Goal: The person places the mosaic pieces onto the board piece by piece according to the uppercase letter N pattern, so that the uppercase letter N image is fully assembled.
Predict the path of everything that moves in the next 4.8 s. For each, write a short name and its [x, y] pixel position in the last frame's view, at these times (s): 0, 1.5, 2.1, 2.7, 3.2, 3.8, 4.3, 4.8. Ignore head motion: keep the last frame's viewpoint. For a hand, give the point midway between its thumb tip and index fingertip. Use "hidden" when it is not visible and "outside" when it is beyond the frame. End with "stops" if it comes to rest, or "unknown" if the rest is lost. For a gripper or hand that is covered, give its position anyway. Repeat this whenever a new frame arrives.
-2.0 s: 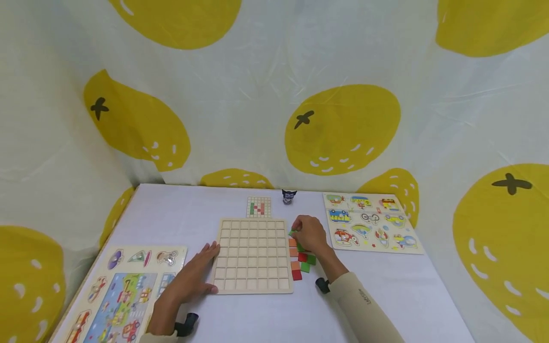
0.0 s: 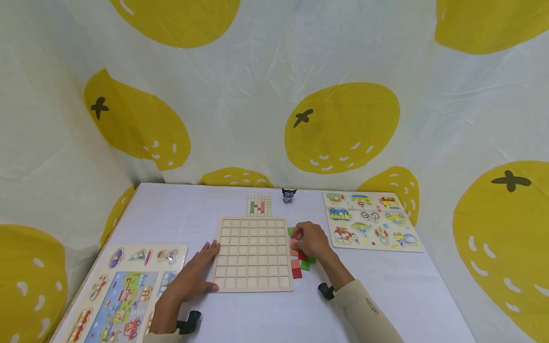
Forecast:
orange square tile: [293, 242] [265, 232] [263, 240] stops
orange square tile: [294, 252] [294, 252] [294, 252] [294, 252] [294, 252] [295, 252] [295, 250] [279, 248]
right hand: [297, 243] [272, 231] [270, 240] [276, 240] [298, 245] [298, 253] [298, 249] [284, 247]

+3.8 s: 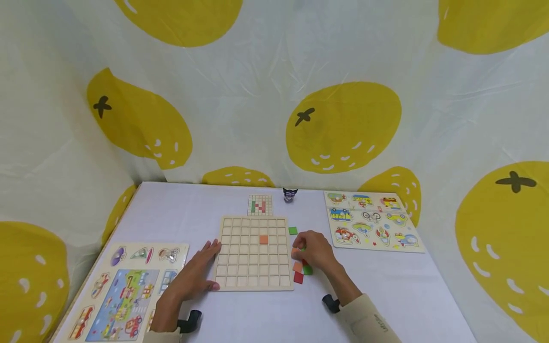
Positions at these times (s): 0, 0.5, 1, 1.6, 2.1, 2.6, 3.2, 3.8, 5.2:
orange square tile: [296, 252] [296, 249] [280, 247] [266, 248] stops
orange square tile: [298, 267] [298, 267] [298, 267] [298, 267] [298, 267] [298, 267] [298, 267] [298, 268] [265, 257]
right hand: [298, 253] [299, 248] [285, 246] [272, 247] [269, 248] [279, 250] [300, 263] [301, 266] [272, 257]

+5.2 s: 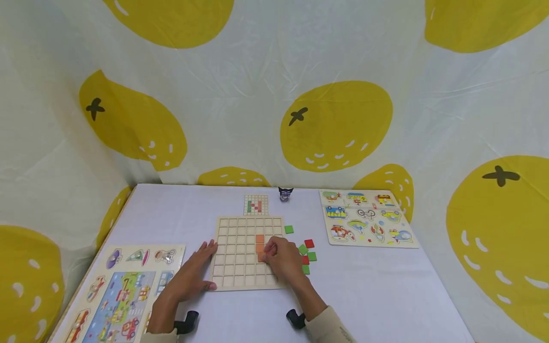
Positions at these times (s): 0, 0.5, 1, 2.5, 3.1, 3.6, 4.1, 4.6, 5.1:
red square tile: [294, 277] [294, 277] [294, 277] [291, 270] [268, 268] [260, 267] stops
right hand: [268, 256] [269, 259] [296, 258] [295, 270] [274, 267] [265, 267] [265, 272] [288, 264] [310, 261]

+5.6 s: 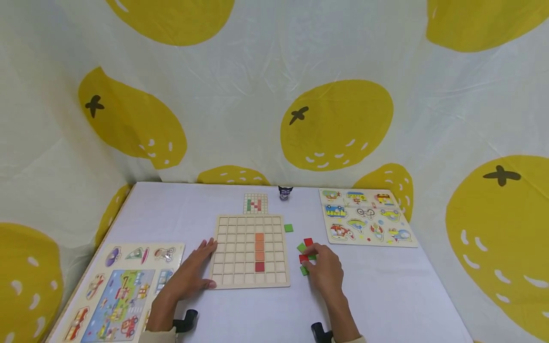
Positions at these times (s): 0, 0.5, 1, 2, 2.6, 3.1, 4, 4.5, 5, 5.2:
red square tile: [304, 258] [303, 259] [301, 259] [302, 261] [292, 261] [266, 260] [250, 256] stops
right hand: [309, 259] [308, 262] [308, 262] [306, 264] [296, 261] [271, 259] [256, 256] [260, 253] [301, 240] [311, 240]

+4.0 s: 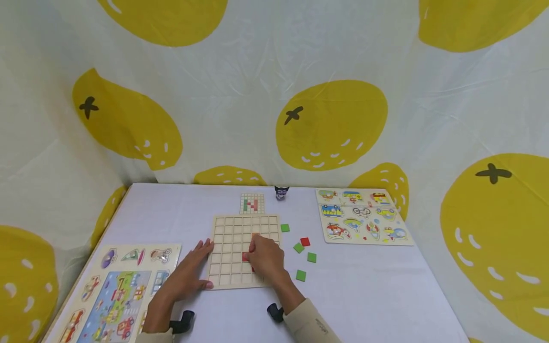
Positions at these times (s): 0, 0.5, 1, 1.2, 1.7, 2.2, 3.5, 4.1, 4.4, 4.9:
red square tile: [305, 242] [305, 242] [305, 242] [305, 242] [307, 239] [289, 239] [241, 251] [237, 247] stops
right hand: [252, 256] [257, 253] [298, 239] [307, 240] [310, 242] [296, 239] [247, 249] [242, 247] [242, 248] [274, 227]

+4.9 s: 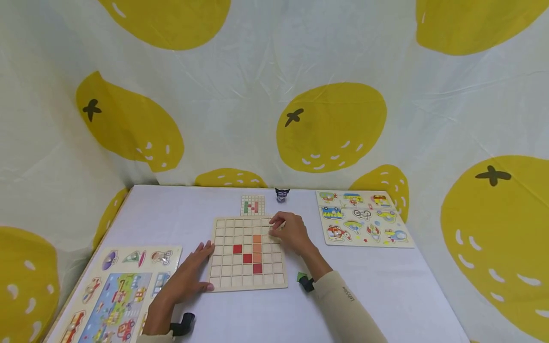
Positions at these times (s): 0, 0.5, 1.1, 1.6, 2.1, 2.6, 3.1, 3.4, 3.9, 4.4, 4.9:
green square tile: [286, 229] [286, 229] [287, 230] [274, 231] [246, 240] [235, 246] [229, 241] stops
right hand: [275, 229] [292, 229] [290, 232] [279, 230] [252, 239] [241, 244] [237, 239] [235, 238] [235, 238] [238, 240] [275, 243]

